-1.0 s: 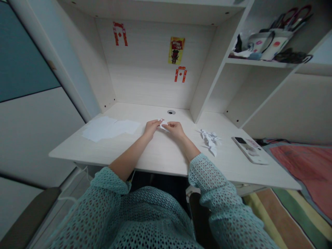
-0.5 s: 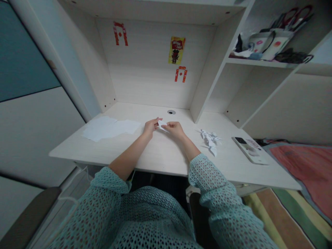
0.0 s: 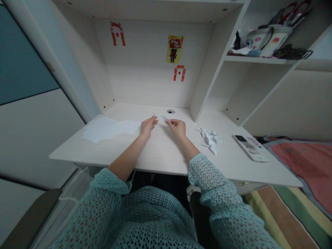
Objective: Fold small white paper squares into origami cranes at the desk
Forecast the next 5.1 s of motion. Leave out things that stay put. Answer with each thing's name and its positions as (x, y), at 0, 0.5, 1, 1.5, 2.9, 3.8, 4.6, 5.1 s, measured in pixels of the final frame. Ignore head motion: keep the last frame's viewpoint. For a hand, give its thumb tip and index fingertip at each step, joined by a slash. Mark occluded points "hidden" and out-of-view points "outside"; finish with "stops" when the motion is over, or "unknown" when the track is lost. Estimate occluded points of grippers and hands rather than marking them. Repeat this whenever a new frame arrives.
white folded paper crane: (166, 120) (161, 121) (161, 120) (162, 121) (158, 120) (160, 118) stops
left hand: (154, 115)/(157, 118) (160, 118)/(163, 121) (163, 120)/(163, 120) (161, 119)/(161, 120) (156, 119)/(157, 120) (160, 117)/(158, 114) (162, 118)/(160, 117) (162, 118)/(163, 117)
right hand: (167, 121)/(167, 123) (162, 126)/(161, 119) (164, 122)/(164, 118) (167, 120)/(168, 117) (163, 125)/(162, 123) (162, 124)/(162, 124) (163, 123)/(163, 123) (165, 120)/(164, 123)

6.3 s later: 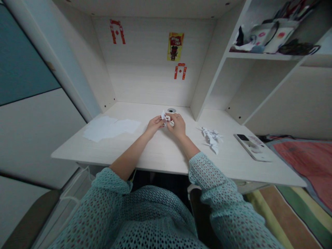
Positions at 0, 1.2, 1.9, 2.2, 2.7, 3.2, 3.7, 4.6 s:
left hand: (166, 120)/(166, 117) (165, 122)/(162, 114) (160, 120)/(157, 113) (162, 120)/(157, 113) (162, 121)/(160, 112) (164, 121)/(161, 113) (163, 120)/(163, 115) (159, 119)/(161, 116)
right hand: (168, 122)/(166, 115) (171, 121)/(166, 116) (168, 119)/(168, 118) (170, 118)/(172, 119) (165, 121)/(166, 115) (167, 120)/(166, 117) (167, 121)/(164, 117) (165, 123)/(163, 115)

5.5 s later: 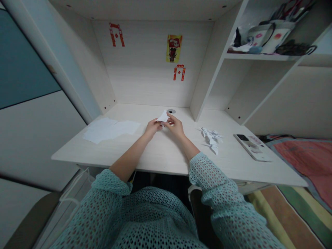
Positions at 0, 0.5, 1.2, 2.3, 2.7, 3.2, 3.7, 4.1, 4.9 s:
right hand: (163, 123)/(167, 113) (167, 122)/(167, 116) (170, 122)/(172, 110) (166, 123)/(168, 118) (170, 121)/(171, 116) (167, 123)/(169, 118) stops

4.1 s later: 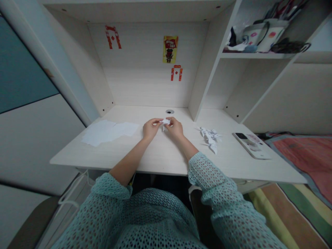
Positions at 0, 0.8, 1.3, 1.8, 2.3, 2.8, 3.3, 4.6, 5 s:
left hand: (162, 122)/(162, 120) (160, 120)/(162, 118) (164, 123)/(165, 124) (165, 125)/(165, 122) (165, 125)/(165, 123) (165, 125)/(164, 122) (165, 125)/(166, 123) (162, 123)/(162, 125) (164, 124)/(163, 127)

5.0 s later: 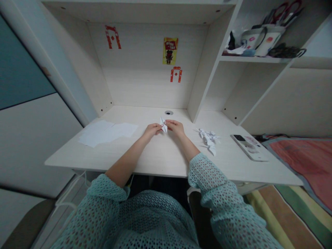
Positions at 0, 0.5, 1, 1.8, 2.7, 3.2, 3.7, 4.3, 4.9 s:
left hand: (164, 126)/(163, 129) (163, 125)/(162, 128) (161, 124)/(161, 126) (160, 121)/(161, 123) (157, 119)/(159, 121) (161, 122)/(162, 123) (162, 123)/(163, 125) stops
right hand: (165, 123)/(165, 122) (163, 124)/(163, 123) (162, 124)/(161, 122) (160, 127)/(164, 131) (159, 128)/(161, 131) (160, 126)/(162, 131) (160, 127)/(162, 130) (162, 124)/(163, 128) (165, 121)/(164, 125)

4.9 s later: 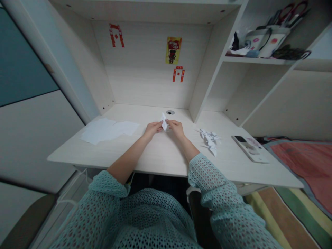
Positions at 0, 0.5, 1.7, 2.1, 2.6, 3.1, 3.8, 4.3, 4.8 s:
left hand: (164, 122)/(165, 126) (161, 123)/(160, 125) (165, 123)/(164, 121) (163, 121)/(163, 121) (163, 122)/(163, 121) (163, 122)/(162, 121) (162, 120)/(160, 113) (163, 121)/(163, 119) (161, 120)/(161, 118)

